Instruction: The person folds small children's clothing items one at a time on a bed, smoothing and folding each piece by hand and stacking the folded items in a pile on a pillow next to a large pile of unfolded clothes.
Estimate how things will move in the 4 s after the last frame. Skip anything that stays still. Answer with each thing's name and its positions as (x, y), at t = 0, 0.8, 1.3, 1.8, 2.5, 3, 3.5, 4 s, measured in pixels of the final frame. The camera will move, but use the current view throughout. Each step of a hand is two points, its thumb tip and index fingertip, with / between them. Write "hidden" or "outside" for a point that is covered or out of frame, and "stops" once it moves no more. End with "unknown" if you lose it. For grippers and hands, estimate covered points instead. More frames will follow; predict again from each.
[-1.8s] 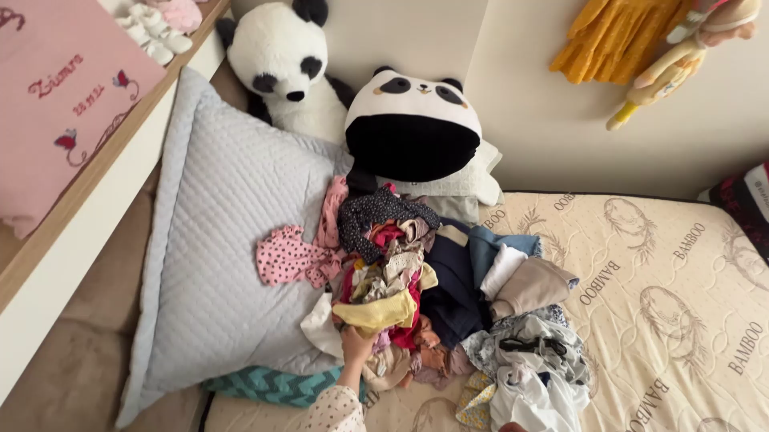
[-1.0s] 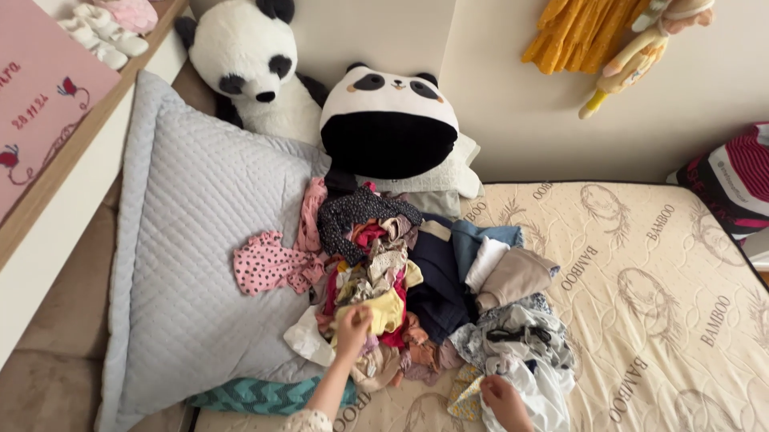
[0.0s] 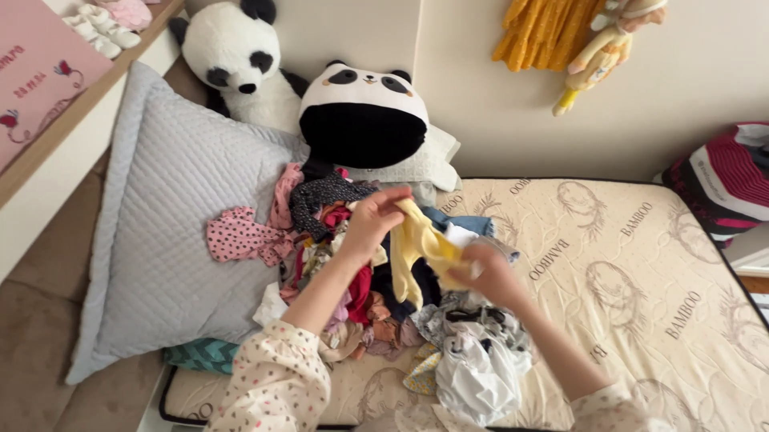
yellow baby bodysuit: (416, 244) (494, 271) (494, 300) (494, 226) (471, 255) (408, 332) (380, 341) (230, 314)
left hand: (405, 215)/(412, 197) (458, 251)/(455, 237) (491, 232)/(480, 217) (458, 240)/(450, 210) (412, 280)/(414, 287) (319, 293)/(361, 272) (364, 350)/(348, 315) (203, 322)/(190, 296)
right hand: (453, 272)/(461, 259) (550, 254)/(539, 236) (506, 228)/(512, 220) (509, 213)/(514, 194) (482, 202)/(474, 192) (488, 358)/(458, 354) (361, 300)/(344, 289) (266, 285)/(266, 262)

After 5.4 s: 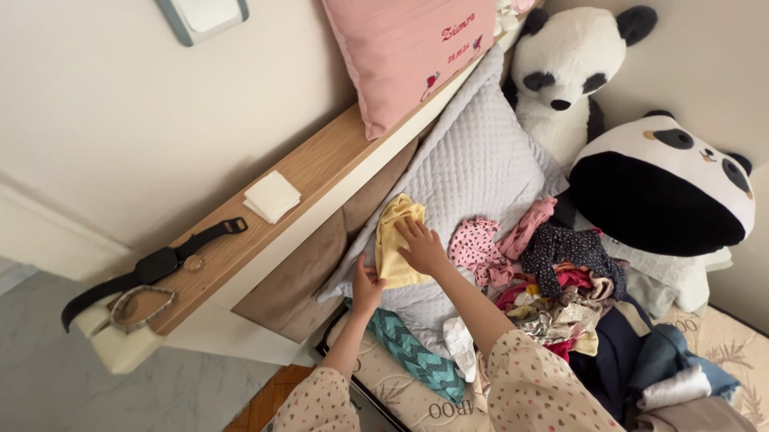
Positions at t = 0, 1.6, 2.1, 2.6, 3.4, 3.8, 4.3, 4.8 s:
yellow baby bodysuit: (398, 242) hidden hidden outside outside outside outside outside
navy garment with tiny flowers: (570, 253) (582, 268) (667, 350) (696, 388) stops
hot pink shorts: hidden hidden (658, 306) (675, 337) stops
pink polka-dot garment: (484, 251) (493, 264) (557, 274) (588, 303) stops
small white cloth: (459, 347) (459, 347) (459, 347) (459, 347) (472, 409) (497, 419) hidden hidden
beige floral garment with lace trim: (558, 319) (558, 319) (558, 319) (546, 355) (541, 380) (541, 386) (532, 386) hidden
left hand: (385, 279)/(363, 253) (552, 285)/(545, 286) (626, 355)/(618, 336) (551, 330)/(539, 318) (487, 373)/(472, 370) (523, 353)/(509, 343) (509, 316)/(498, 293) (580, 375)/(575, 370)

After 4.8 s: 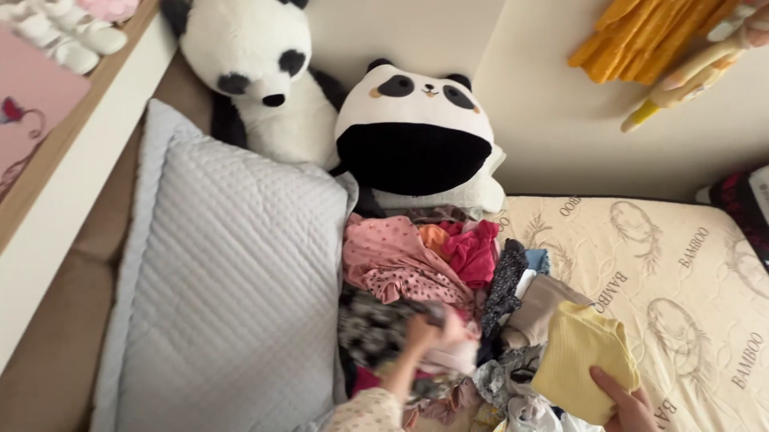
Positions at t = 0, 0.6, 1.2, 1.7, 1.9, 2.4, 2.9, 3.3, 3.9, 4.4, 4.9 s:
yellow baby bodysuit: (586, 362) (616, 384) (540, 351) (236, 341) (230, 347) (211, 361) (192, 370) (211, 385) stops
navy garment with tiny flowers: (505, 288) (505, 288) (505, 288) (505, 288) (505, 288) (505, 288) (505, 288) (505, 288) (525, 272) (676, 339) outside
grey quilted pillow: (228, 288) (237, 296) (272, 305) (256, 303) stops
pale peach-pink garment: (452, 348) (432, 358) stops
left hand: (439, 322)/(435, 318) (330, 376)/(317, 408) (338, 420)/(334, 430) (210, 405)/(241, 395) (198, 399)/(221, 395) (207, 410)/(190, 408) (268, 403)/(232, 386) (396, 403)/(376, 385) (416, 422)/(401, 410) (598, 382)/(559, 325) (616, 347)/(620, 335)
right hand: (598, 371)/(596, 355) (627, 389)/(623, 363) (552, 357)/(545, 336) (250, 362)/(245, 327) (276, 367)/(283, 340) (444, 400)/(439, 392) (437, 402)/(438, 395) (509, 373)/(507, 365) (490, 297)/(485, 286) (694, 281)/(667, 259) (661, 404)/(680, 335)

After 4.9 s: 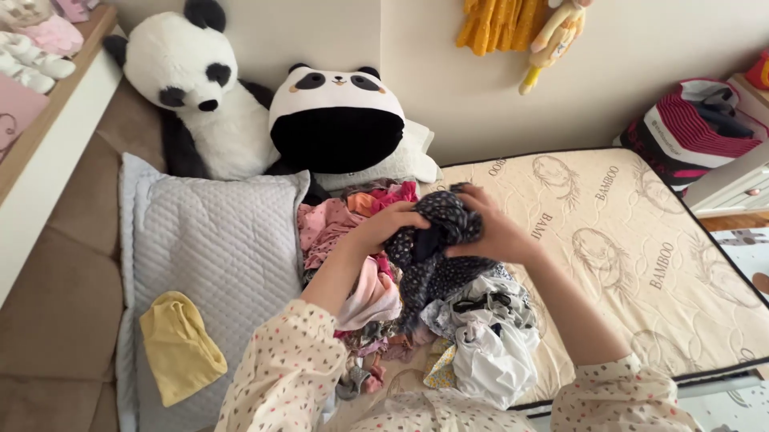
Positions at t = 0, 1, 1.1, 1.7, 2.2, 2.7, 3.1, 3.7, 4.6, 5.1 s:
navy garment with tiny flowers: (435, 246) (384, 265) (400, 262) (398, 229) (417, 300) (389, 268) (393, 282) (470, 298) (486, 428) (420, 369)
left hand: (423, 219)/(435, 215) (416, 236)/(412, 218) (406, 235)/(404, 213) (363, 202)/(361, 190) (381, 244)/(394, 244) (405, 226)/(415, 217) (409, 241)/(420, 224) (439, 304)/(437, 292) (460, 393)/(448, 370) (366, 366)/(417, 350)
right hand: (451, 247)/(451, 197) (440, 265)/(446, 216) (419, 286)/(419, 266) (455, 213)/(449, 198) (486, 274)/(470, 268) (412, 238)/(419, 199) (426, 275)/(432, 241) (506, 280)/(496, 263) (491, 405)/(456, 386) (448, 368)/(430, 347)

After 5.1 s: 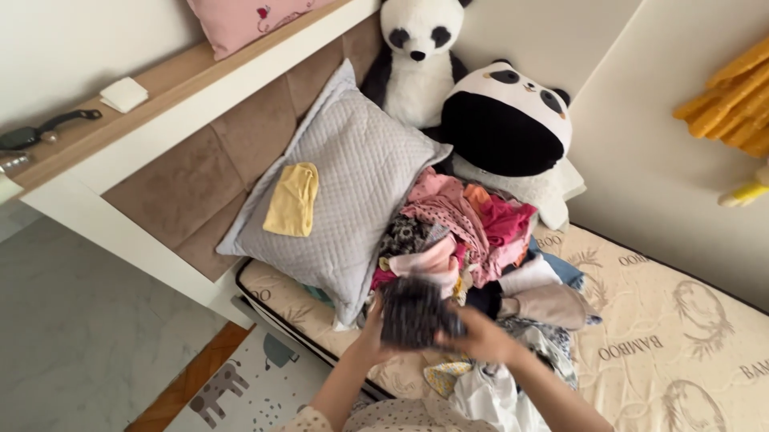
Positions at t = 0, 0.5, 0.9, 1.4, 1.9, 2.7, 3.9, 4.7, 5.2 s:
navy garment with tiny flowers: (416, 313) (353, 244) (331, 201) (335, 210) (339, 201) (340, 208) stops
hot pink shorts: (506, 221) (506, 221) (506, 221) (506, 221) (506, 221) (497, 217) (560, 246) (532, 293) (511, 301)
left hand: (379, 294)/(422, 316) (335, 248)/(364, 256) (328, 219)/(336, 222) (329, 218)/(318, 220) (331, 232)/(322, 226) (350, 253)/(350, 247) (504, 218)/(511, 210) (502, 286)/(492, 274) (513, 251)/(510, 233)
right hand: (436, 333)/(434, 313) (377, 250)/(390, 227) (430, 233)/(439, 217) (536, 291)/(540, 284) (486, 258)/(484, 255) (511, 215)/(514, 213) (652, 284)/(645, 275) (591, 316)/(586, 302) (575, 266)/(577, 256)

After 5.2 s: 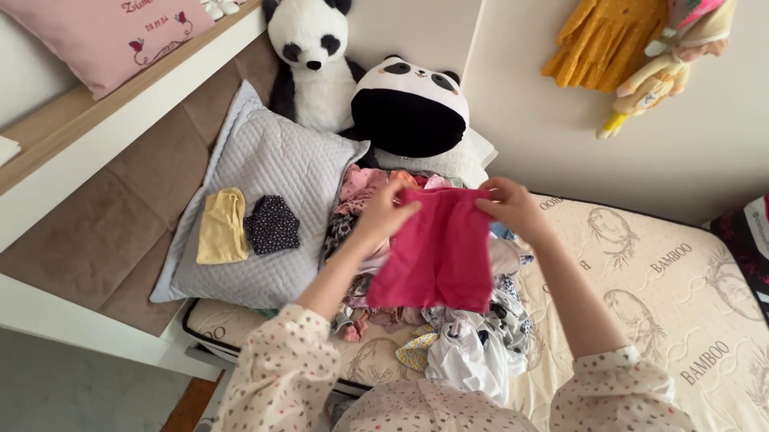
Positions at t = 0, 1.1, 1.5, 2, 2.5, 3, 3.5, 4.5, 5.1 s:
hot pink shorts: (435, 250) (391, 253) (353, 301) (320, 271) (282, 151) (291, 183) (283, 191) (271, 183) (271, 183)
light pink garment: (437, 182) (437, 182) (437, 182) (437, 182) (437, 182) (437, 182) (437, 182) (439, 216) (429, 173)
left hand: (422, 205)/(416, 191) (371, 281)/(374, 261) (330, 312)/(329, 287) (289, 282)/(291, 264) (254, 179)/(256, 171) (275, 195)/(267, 192) (269, 209)/(263, 207) (293, 222)/(286, 211) (387, 223)/(381, 199)
right hand: (477, 204)/(478, 196) (424, 234)/(409, 234) (379, 281)/(370, 282) (347, 268)/(344, 267) (312, 174)/(314, 167) (317, 207)/(317, 201) (326, 212)/(326, 209) (441, 253)/(448, 259) (461, 162)/(463, 154)

